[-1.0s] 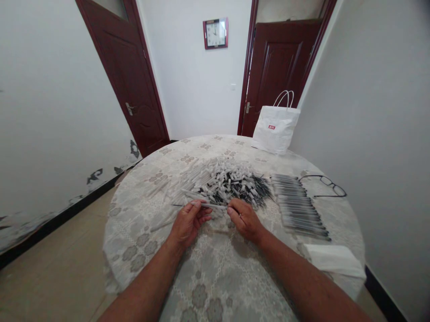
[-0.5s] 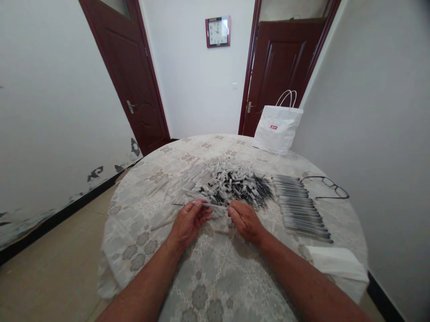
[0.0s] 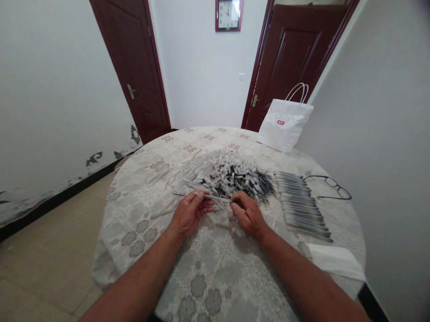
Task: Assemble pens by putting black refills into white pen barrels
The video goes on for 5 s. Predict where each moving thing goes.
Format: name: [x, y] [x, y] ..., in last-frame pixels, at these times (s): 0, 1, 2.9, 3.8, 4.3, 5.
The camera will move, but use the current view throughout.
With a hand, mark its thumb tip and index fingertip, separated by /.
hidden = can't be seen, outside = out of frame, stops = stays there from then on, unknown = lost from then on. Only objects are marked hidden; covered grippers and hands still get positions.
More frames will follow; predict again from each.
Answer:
translucent white pen: [216, 199] [217, 199] [234, 191] [243, 181] [249, 175] [224, 194]
left hand: [205, 194]/[208, 194] [206, 195]/[208, 195] [212, 212]/[215, 209] [225, 217]/[224, 215] [215, 198]/[216, 192] [204, 187]/[202, 187]
right hand: [233, 205]/[232, 207] [234, 202]/[234, 215] [251, 190]/[247, 188] unknown

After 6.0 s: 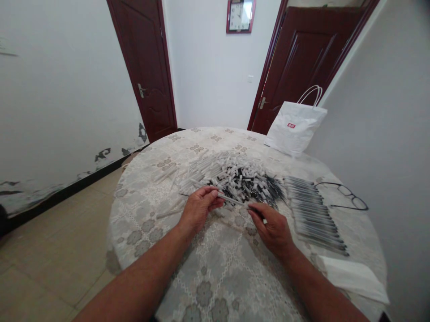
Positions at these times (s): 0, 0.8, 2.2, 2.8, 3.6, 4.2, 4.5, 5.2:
translucent white pen: [234, 201] [231, 203] [308, 189] [305, 189] hidden hidden hidden hidden
left hand: [217, 192]/[218, 190] [216, 191]/[218, 189] [224, 203]/[224, 198] [220, 198]/[219, 194] [186, 195]/[190, 190] [166, 221]/[168, 216] [170, 226]/[174, 224] [175, 221]/[177, 215]
right hand: [252, 213]/[247, 207] [247, 214]/[245, 212] [315, 194]/[314, 193] [312, 194]/[310, 194] [249, 213]/[250, 213] stops

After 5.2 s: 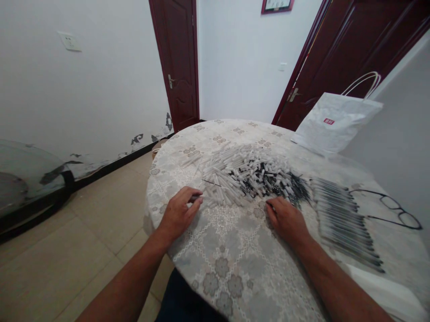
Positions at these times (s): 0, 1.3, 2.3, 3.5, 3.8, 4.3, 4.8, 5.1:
translucent white pen barrel: [202, 196] [208, 175] [235, 171] [233, 172] [242, 180] [251, 191] [240, 178] [239, 177]
thin black pen refill: [212, 182] [249, 186] [261, 190] [254, 193] [256, 192] hidden hidden hidden
left hand: [201, 200]/[202, 196] [207, 171]/[210, 177] [241, 172]/[237, 166] [237, 171]/[233, 172] [250, 182]/[246, 181] [258, 195]/[253, 193] [247, 181]/[244, 181] [246, 179]/[242, 179]
right hand: [268, 206]/[267, 206] [260, 192]/[259, 194] [272, 200]/[269, 200] [266, 204]/[264, 205] [265, 204]/[263, 204] [263, 204]/[261, 205] [296, 192]/[293, 188] [291, 196]/[288, 191]

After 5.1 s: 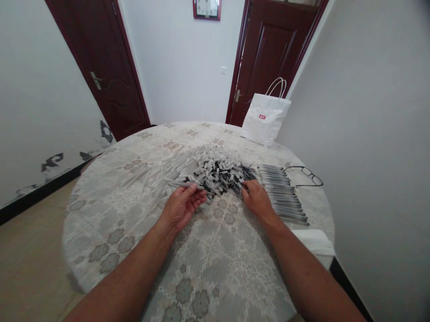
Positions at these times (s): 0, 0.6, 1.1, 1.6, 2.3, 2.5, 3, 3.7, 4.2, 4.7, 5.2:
translucent white pen barrel: [191, 186] [188, 185] [188, 187] [198, 192] stops
left hand: [198, 186]/[195, 187] [198, 186]/[196, 187] [201, 188]/[197, 187] [209, 194]/[206, 192] [211, 195]/[208, 194] [211, 196]/[208, 195] [211, 195]/[208, 194] [213, 197]/[210, 197] stops
right hand: [244, 189]/[242, 185] [224, 196]/[221, 194] [225, 197]/[223, 197] [219, 199]/[219, 195] [219, 199]/[218, 197] [220, 199]/[218, 197] [219, 201]/[219, 196] [221, 199]/[220, 206] [220, 200]/[219, 204] [220, 201]/[218, 206] [220, 203]/[219, 208]

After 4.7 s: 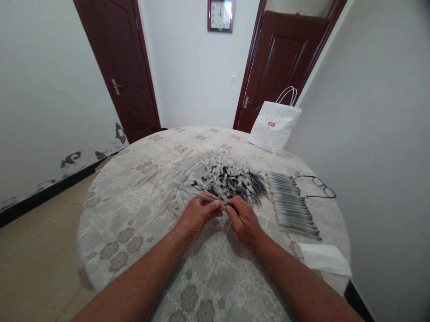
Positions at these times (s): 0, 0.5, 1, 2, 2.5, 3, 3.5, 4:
translucent white pen barrel: [210, 199] [209, 198] [210, 201] [222, 200] [219, 202] [218, 198] [219, 200] [217, 204]
left hand: [221, 202]/[218, 202] [223, 203]/[219, 203] [224, 205]/[222, 205] [170, 236]/[174, 227] [169, 226]/[167, 228] [198, 203]/[199, 201] [199, 204]/[202, 198] [199, 208]/[202, 204]
right hand: [228, 207]/[226, 212] [228, 209]/[227, 214] [229, 210]/[228, 214] [235, 205]/[235, 201] [234, 207]/[234, 203] [239, 201]/[239, 199] [238, 203]/[237, 202] [238, 205]/[237, 203]

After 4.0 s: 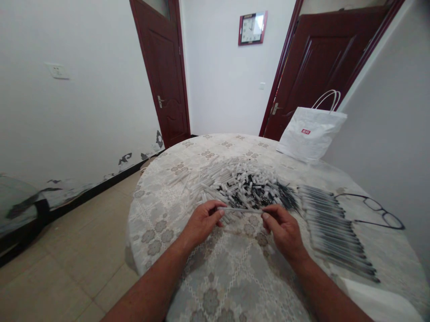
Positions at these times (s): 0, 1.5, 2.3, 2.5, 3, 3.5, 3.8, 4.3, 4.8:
translucent white pen barrel: [242, 210] [234, 214] [235, 213] [236, 212] [241, 219] [324, 200] [322, 200] hidden hidden
left hand: [225, 211]/[227, 207] [219, 203]/[221, 207] [221, 204]/[223, 207] [221, 205]/[223, 205] [233, 218]/[233, 215] [202, 225]/[201, 220] [204, 226]/[201, 222] [195, 230]/[202, 224] [201, 231]/[204, 229]
right hand: [264, 214]/[263, 212] [250, 225]/[248, 224] [251, 220]/[255, 223] [252, 221]/[256, 223] [252, 224]/[249, 222] [336, 205]/[334, 204] [332, 205]/[328, 203] [294, 210]/[290, 208] [261, 217]/[257, 214]

